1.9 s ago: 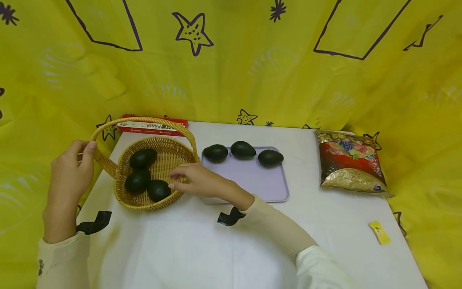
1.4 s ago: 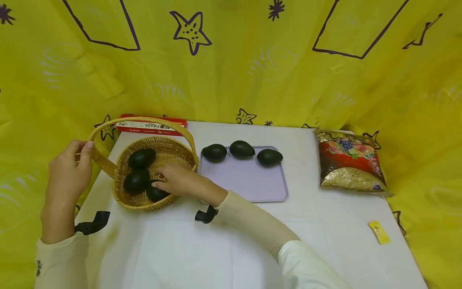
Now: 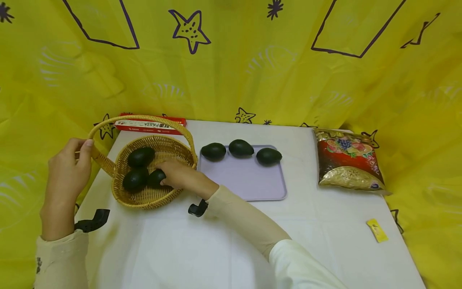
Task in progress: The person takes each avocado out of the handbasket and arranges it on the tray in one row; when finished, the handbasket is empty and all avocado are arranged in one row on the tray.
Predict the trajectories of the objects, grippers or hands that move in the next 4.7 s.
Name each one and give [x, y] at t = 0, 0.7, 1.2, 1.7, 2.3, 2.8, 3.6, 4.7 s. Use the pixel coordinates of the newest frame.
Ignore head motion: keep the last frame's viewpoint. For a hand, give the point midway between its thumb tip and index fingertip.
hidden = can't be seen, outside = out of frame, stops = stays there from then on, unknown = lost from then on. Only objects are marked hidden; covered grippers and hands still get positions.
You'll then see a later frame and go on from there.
dark green avocado: [156, 179] [158, 176] [159, 176] [159, 177] [159, 177] [159, 177] [161, 171] [196, 175]
right hand: [161, 178] [164, 175] [169, 176] [166, 174] [164, 173] [164, 173] [167, 169] [205, 174]

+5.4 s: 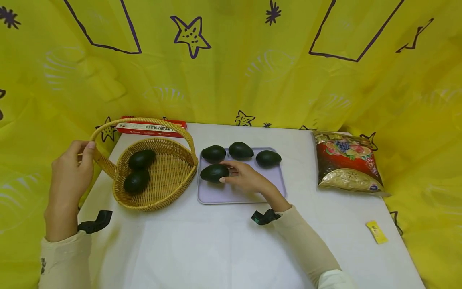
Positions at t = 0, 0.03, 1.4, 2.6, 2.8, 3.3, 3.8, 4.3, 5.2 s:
right hand: [223, 172] [223, 172] [222, 173] [202, 172] [186, 177] [149, 180] [130, 176] [132, 179] [141, 180]

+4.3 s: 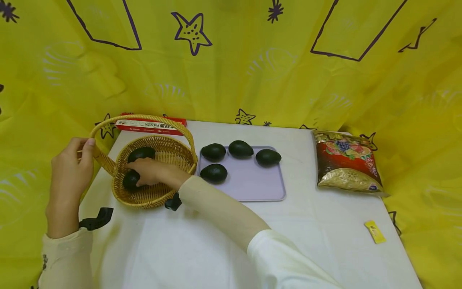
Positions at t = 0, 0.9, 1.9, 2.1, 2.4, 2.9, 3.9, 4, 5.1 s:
dark green avocado: [133, 180] [135, 179] [139, 176] [138, 177] [142, 174] [142, 171] [163, 179] [167, 179] [232, 167]
right hand: [132, 177] [141, 178] [143, 174] [143, 174] [146, 172] [147, 169] [169, 177] [172, 177] [240, 168]

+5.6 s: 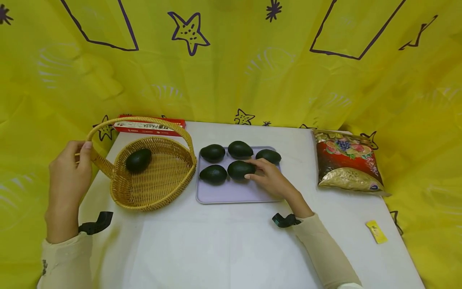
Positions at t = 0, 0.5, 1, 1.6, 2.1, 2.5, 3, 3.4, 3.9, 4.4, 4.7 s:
right hand: [248, 170] [249, 172] [250, 172] [249, 174] [247, 175] [246, 174] [245, 174] [244, 174] [238, 169] [208, 175] [189, 180]

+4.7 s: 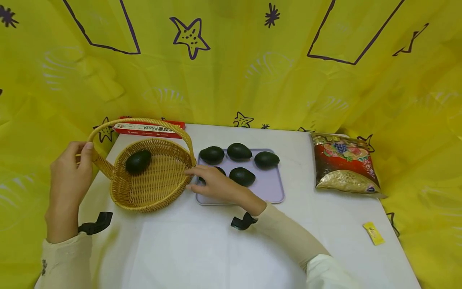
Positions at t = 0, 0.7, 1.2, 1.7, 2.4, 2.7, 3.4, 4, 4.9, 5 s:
right hand: [189, 180] [152, 174] [137, 173] [135, 161] [140, 161] [142, 162] [145, 161] [142, 160] [136, 160] [137, 161]

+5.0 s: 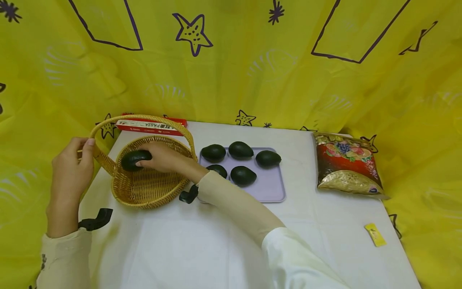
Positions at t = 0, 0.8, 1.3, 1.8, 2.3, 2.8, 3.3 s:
dark green avocado: [136, 161] [152, 169] [185, 170] [229, 164] [263, 166] [272, 176] hidden
right hand: [138, 158] [157, 166] [192, 168] [238, 163] [273, 165] [282, 174] unknown

